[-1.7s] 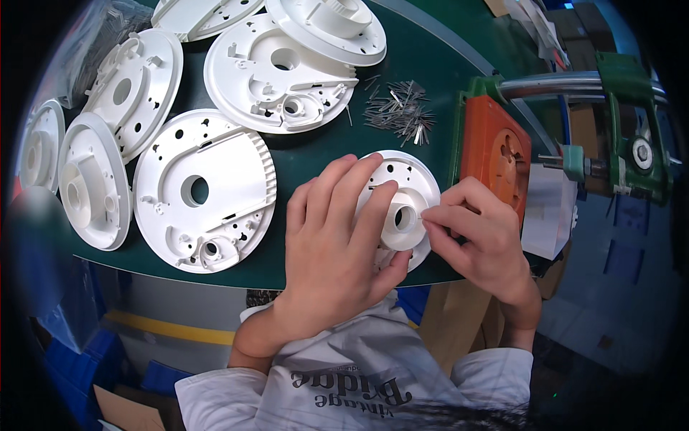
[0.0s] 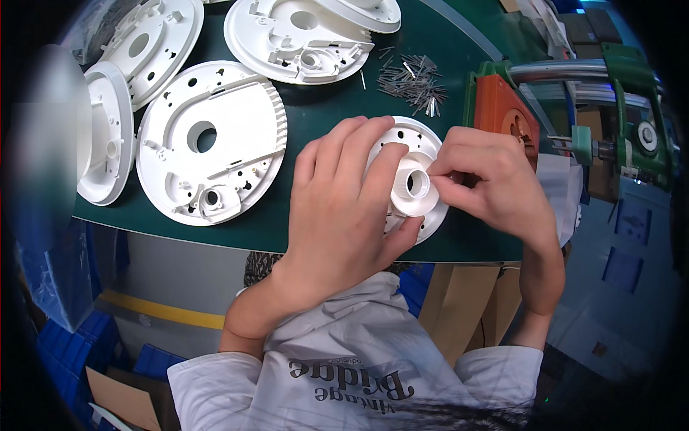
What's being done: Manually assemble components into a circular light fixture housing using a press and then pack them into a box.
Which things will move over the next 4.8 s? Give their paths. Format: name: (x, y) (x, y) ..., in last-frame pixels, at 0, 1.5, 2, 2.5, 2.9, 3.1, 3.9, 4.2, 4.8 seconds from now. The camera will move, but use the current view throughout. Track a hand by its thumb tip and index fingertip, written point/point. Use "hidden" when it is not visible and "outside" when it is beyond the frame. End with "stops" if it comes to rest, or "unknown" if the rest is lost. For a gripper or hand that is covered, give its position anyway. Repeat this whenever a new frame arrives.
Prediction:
white round plastic housing: hidden (396, 185) (485, 176) (499, 162) (495, 155) (508, 157) stops
right hand: (437, 180)/(440, 174) (441, 184)/(441, 172) (501, 178)/(510, 133) (527, 147)/(529, 147) (519, 139)/(522, 139) (539, 149)/(544, 148) unknown

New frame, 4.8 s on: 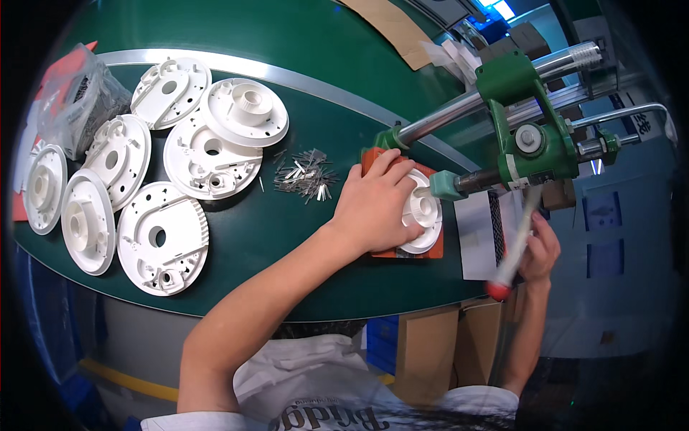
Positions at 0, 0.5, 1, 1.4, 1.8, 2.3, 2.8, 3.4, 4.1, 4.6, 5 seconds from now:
white round plastic housing: (410, 210) (415, 210) (409, 211) (419, 201) (448, 218) (423, 210) (440, 217) (430, 266) (270, 272) (266, 272) (272, 267)
press lever with red knob: (517, 246) (501, 236) (489, 231) (522, 174) (552, 100) stops
small black cylindrical part: hidden hidden hidden hidden hidden hidden hidden (488, 263) (345, 230) (313, 245) (311, 240)
left hand: (411, 227)/(410, 188) (410, 226)/(407, 187) (411, 228)/(408, 189) (398, 229)/(399, 185) (381, 236)/(388, 193) (380, 233)/(357, 182) (375, 230)/(382, 184) (363, 277)/(373, 227) (291, 281)/(267, 237) (295, 284)/(275, 238) (293, 280)/(270, 235)
right hand: (535, 234)/(540, 236) (620, 351)/(627, 356) (517, 216)/(533, 189) (602, 166)/(595, 142) (533, 186)/(535, 179) (473, 243)/(474, 244) (475, 247)/(475, 244) (462, 267)/(466, 252) (344, 235)/(341, 220) (337, 243)/(334, 232) (326, 243)/(329, 232)

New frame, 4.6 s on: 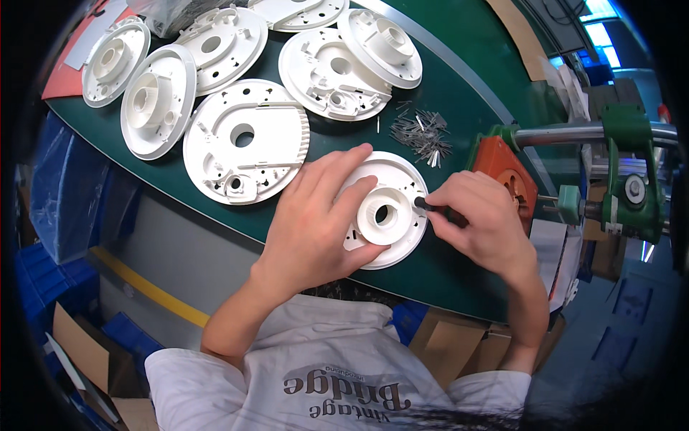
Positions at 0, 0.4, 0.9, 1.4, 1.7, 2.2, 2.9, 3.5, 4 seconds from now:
white round plastic housing: (375, 210) (387, 207) (512, 109) (467, 37) outside stops
white round plastic housing: (380, 47) (380, 47) (380, 47) (380, 47) (380, 47) (376, 38) (404, 231) (395, 238) (395, 238)
small black cylindrical part: (422, 203) (426, 196) (535, 93) (479, 30) outside stops
left hand: (372, 240)/(376, 182) (371, 235)/(371, 177) (444, 120)/(440, 58) (450, 37)/(423, 15) (444, 38)/(427, 12) (372, 55)/(362, 22) (382, 243)/(395, 203) (353, 126)/(320, 122) (330, 130)/(319, 122)
right hand: (433, 213)/(438, 200) (422, 209)/(430, 198) (346, 295)/(330, 289) (335, 282)/(325, 270) (333, 285)/(330, 275) (336, 278)/(333, 270) (344, 298)/(342, 295) (347, 285)/(348, 281) (352, 289)/(354, 284)

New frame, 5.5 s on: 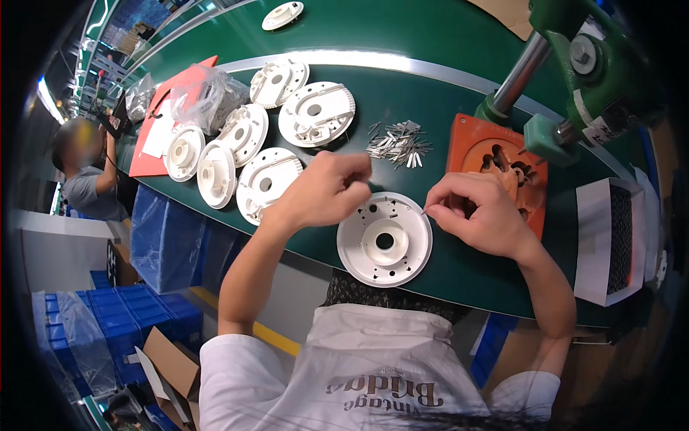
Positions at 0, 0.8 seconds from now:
left hand: (356, 186)/(352, 183) (383, 244)/(395, 222)

